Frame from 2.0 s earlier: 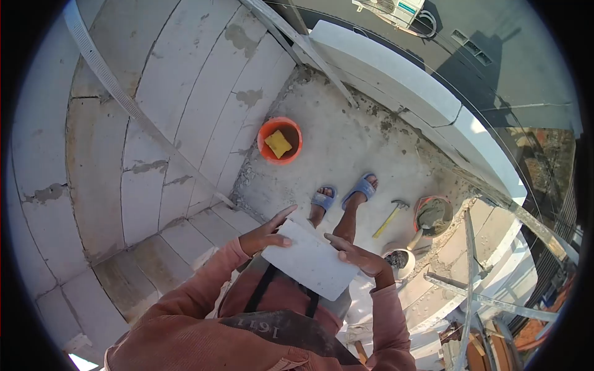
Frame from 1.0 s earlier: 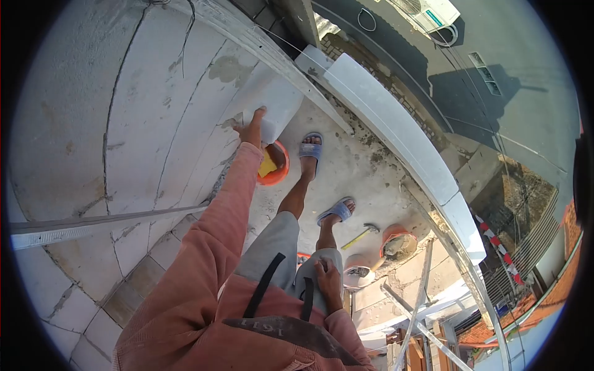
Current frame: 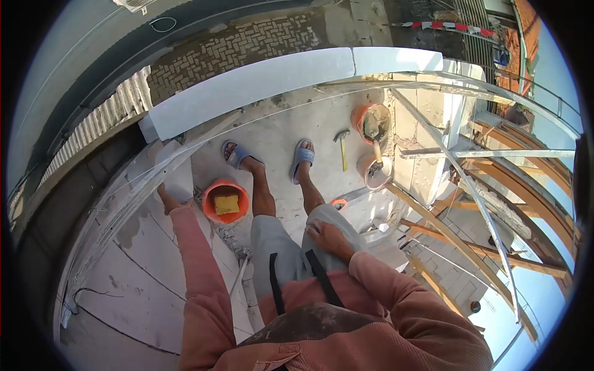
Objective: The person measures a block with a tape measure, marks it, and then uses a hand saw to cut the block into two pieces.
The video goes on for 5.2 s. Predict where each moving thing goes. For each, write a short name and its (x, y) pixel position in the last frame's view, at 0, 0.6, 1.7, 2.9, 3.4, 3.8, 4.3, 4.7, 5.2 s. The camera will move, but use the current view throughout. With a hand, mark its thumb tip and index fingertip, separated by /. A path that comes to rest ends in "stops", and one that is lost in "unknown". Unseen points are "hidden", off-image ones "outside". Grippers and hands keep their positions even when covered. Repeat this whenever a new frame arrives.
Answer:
small white block piece: (175, 173) (259, 187) (343, 212) (368, 217) stops
left hand: (160, 180)/(165, 193) (274, 201)/(265, 197) (363, 220)/(350, 200) (366, 267)/(360, 255) (381, 258)/(376, 250) (392, 239)/(385, 227) (393, 223)/(381, 215) (388, 227)/(378, 219) (402, 231)/(400, 221)
right hand: (308, 229)/(311, 224) (325, 214)/(317, 214) (376, 233)/(362, 228) (379, 236)/(376, 236) (333, 245)/(328, 243) (346, 235)/(341, 233) (368, 213)/(361, 211) (297, 245)/(291, 242) (294, 195)/(283, 186)

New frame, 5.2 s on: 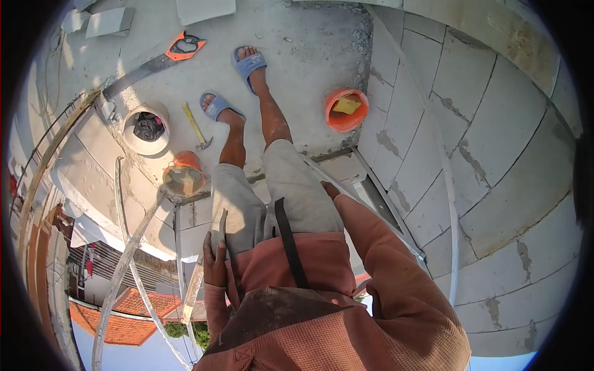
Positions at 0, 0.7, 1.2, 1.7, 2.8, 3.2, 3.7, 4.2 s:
left hand: (222, 246)/(212, 233) (239, 252)/(218, 237) (249, 255)/(239, 242) (199, 262)/(198, 248) unknown
right hand: (314, 190)/(317, 188) (295, 219)/(294, 216) (332, 195)/(327, 192) (392, 230)/(386, 189) unknown

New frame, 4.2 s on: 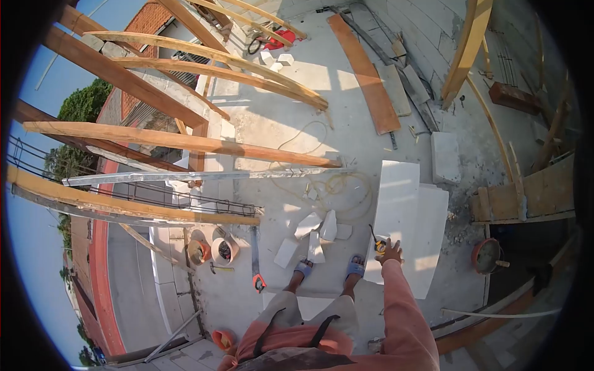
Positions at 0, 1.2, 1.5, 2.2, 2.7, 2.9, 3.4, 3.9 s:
yellow and black tape measure: (381, 247) (223, 293) (199, 321) (163, 309) (145, 302) (135, 306) (120, 291) (139, 286)
left hand: (245, 342)/(243, 336) (208, 298)/(222, 293) (188, 321)/(193, 321) (176, 330)/(183, 328) (148, 334)/(151, 335) (142, 350)/(144, 350) (141, 345)/(147, 344) (170, 331)/(180, 336)
right hand: (376, 260)/(390, 238) (216, 303)/(218, 290) (195, 320)/(201, 309) (175, 330)/(177, 327) (149, 305)/(154, 303) (140, 301)/(144, 300) (120, 296)/(122, 296) (140, 291)/(142, 291)

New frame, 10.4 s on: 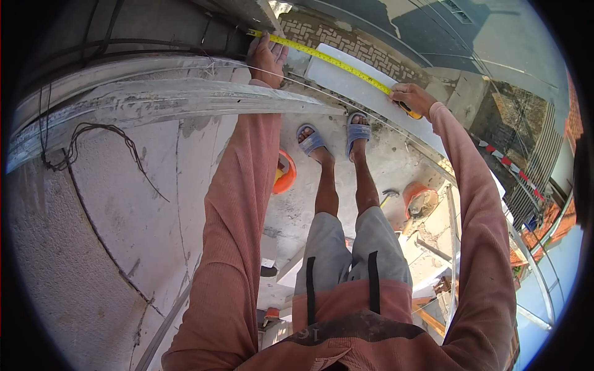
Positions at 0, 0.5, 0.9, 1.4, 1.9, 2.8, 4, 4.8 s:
yellow and black tape measure: (409, 108) (405, 104) (406, 104) (406, 104) (406, 104) (405, 105) (488, 263) (367, 311)
left hand: (265, 32)/(265, 31) (265, 31)/(271, 30) (264, 30)/(271, 31) (264, 30)/(271, 31) (264, 31)/(271, 31) (256, 26)/(261, 27) (320, 202)/(324, 205) (381, 301)/(373, 299)
right hand: (392, 97)/(392, 103) (392, 99)/(389, 98) (391, 97)/(390, 97) (392, 98)/(393, 100) (391, 98)/(393, 100) (391, 97)/(393, 100) (500, 249)/(492, 249) (377, 317)/(375, 297)

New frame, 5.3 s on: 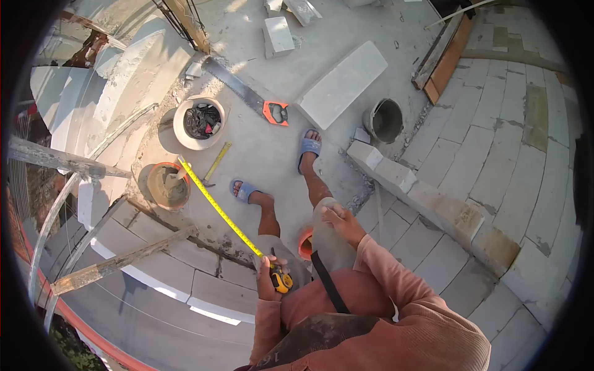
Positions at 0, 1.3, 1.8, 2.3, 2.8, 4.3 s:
yellow and black tape measure: (280, 279) (340, 194) (266, 123) (244, 78) (240, 79) (249, 48)
long white block: (343, 84) (319, 58) (316, 49) stops
left hand: (263, 259)/(274, 259) (320, 186)/(329, 186) (275, 103)/(275, 115) (259, 77)/(253, 82) (249, 82)/(246, 82) (263, 46)/(258, 49)
right hand: (323, 209)/(319, 209) (292, 58)/(282, 64) (322, 70)/(320, 72) (327, 46)/(323, 48) (326, 51)/(322, 51) (308, 44)/(305, 41)

